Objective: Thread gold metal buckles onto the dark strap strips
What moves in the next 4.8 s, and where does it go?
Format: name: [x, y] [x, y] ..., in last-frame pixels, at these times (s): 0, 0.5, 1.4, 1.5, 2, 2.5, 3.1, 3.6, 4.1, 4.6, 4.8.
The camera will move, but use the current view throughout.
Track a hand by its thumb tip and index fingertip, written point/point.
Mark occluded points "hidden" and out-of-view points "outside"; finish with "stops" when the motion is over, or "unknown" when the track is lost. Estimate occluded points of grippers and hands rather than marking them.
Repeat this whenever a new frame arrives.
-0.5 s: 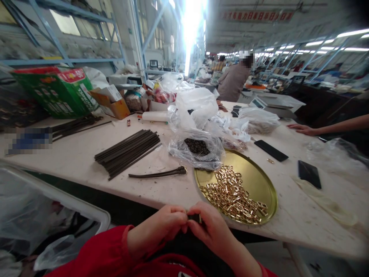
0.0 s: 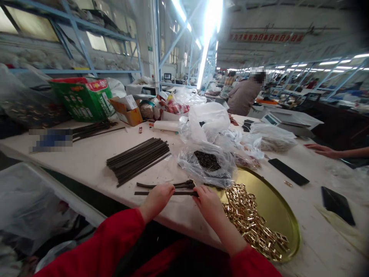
dark strap strip: hidden [159, 158] [195, 233] [189, 237] [188, 236] [185, 232] [184, 198] [195, 235] [193, 232] [196, 219] [199, 222]
left hand: [173, 192]/[173, 196] [154, 162]/[156, 164] [193, 241]/[196, 238] [198, 237]/[201, 233] [204, 226]/[205, 219] [203, 222]/[203, 220] [159, 177]/[155, 178] [204, 233]/[207, 239] [204, 228]/[207, 225] [201, 220]/[203, 218] [199, 224]/[203, 225]
right hand: [196, 198]/[194, 192] [189, 221]/[185, 214] [216, 205]/[217, 221] [213, 207]/[215, 223] [205, 210]/[208, 222] [205, 210]/[208, 220] [227, 234]/[229, 243] [226, 212]/[220, 219] [206, 212]/[209, 227] [204, 216]/[203, 216] [204, 218]/[202, 227]

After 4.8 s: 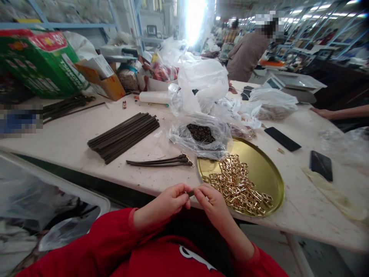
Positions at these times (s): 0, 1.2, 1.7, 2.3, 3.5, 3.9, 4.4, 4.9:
dark strap strip: [189, 195] [172, 192] [170, 184] [171, 184] [188, 203] [195, 204] [188, 189] [185, 192]
small dark keeper loop: hidden hidden hidden [203, 140] [202, 200] [195, 203] [189, 188] [189, 191]
left hand: [189, 197]/[193, 197] [183, 184]/[188, 180] [180, 173]/[185, 171] [181, 173]/[186, 172] [189, 206]/[186, 219] [194, 210]/[200, 200] [185, 192]/[189, 196] [189, 195]/[193, 200]
right hand: [194, 191]/[192, 199] [202, 151]/[200, 149] [200, 140]/[200, 139] [204, 141]/[202, 140] [200, 203]/[203, 197] [198, 204]/[199, 202] [231, 172]/[231, 174] [224, 172]/[226, 176]

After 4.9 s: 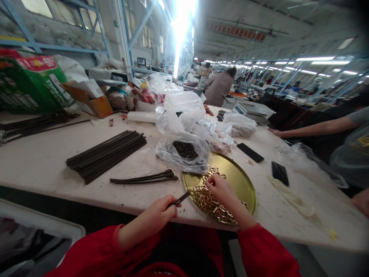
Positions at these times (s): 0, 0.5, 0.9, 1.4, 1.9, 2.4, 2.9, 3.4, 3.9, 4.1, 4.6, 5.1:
dark strap strip: [172, 205] [169, 196] [169, 194] [163, 200] [171, 190] [172, 197] [175, 190] [173, 193] [173, 198] [172, 198] stops
gold metal buckle: [208, 183] [182, 198] [181, 192] [178, 191] [180, 194] [182, 194] [181, 193] [183, 193] [183, 200] stops
left hand: [175, 207]/[179, 211] [179, 199]/[179, 201] [176, 196]/[175, 200] [179, 190]/[176, 194] [180, 192]/[177, 197] [180, 194]/[183, 193] [181, 202]/[182, 195] [182, 195]/[182, 195] [180, 200]/[180, 203] [180, 200]/[179, 202] [179, 203]/[176, 208] [178, 201]/[179, 205]
right hand: [207, 184]/[208, 187] [181, 200]/[183, 203] [180, 193]/[181, 195] [184, 196]/[176, 191] [183, 193]/[180, 200] [183, 198]/[182, 199] [184, 196]/[182, 199] [186, 197]/[183, 201] [186, 198]/[184, 202] [185, 198]/[184, 204] [183, 202]/[183, 209] [185, 198]/[185, 205]

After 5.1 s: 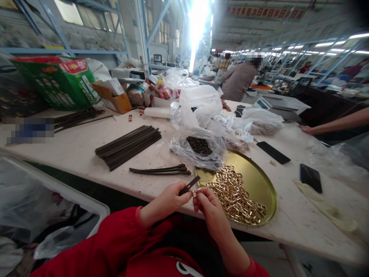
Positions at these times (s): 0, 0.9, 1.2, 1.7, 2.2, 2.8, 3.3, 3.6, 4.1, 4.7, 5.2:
dark strap strip: [183, 192] [187, 192] [184, 191] [181, 184] [187, 188] [183, 192] [162, 190] [186, 193] [161, 194] [181, 192] [183, 196]
right hand: [197, 191]/[197, 197] [195, 191]/[196, 194] [195, 194]/[195, 196] [190, 193]/[189, 198] [190, 194]/[187, 198] [190, 197]/[184, 195] [190, 198]/[185, 188] [191, 200]/[186, 188] [191, 202]/[184, 193] [193, 199]/[186, 189] [193, 201]/[187, 191]

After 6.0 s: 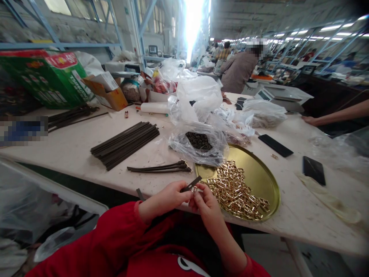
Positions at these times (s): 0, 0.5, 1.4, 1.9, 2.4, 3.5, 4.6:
dark strap strip: [182, 190] [187, 194] [188, 201] [190, 204] [190, 219] [188, 209] [188, 180]
gold metal buckle: [195, 190] [201, 188] [195, 198] [193, 203] [192, 218] [189, 203] hidden
left hand: [193, 195]/[191, 200] [186, 194]/[186, 203] [196, 201]/[193, 206] [195, 203]/[190, 207] [190, 219]/[189, 222] [185, 204]/[189, 198] [189, 179]/[189, 184]
right hand: [195, 191]/[193, 186] [201, 190]/[202, 185] [199, 195]/[197, 202] [207, 201]/[194, 199] [194, 222]/[198, 221] [195, 212]/[190, 200] [201, 152]/[199, 152]

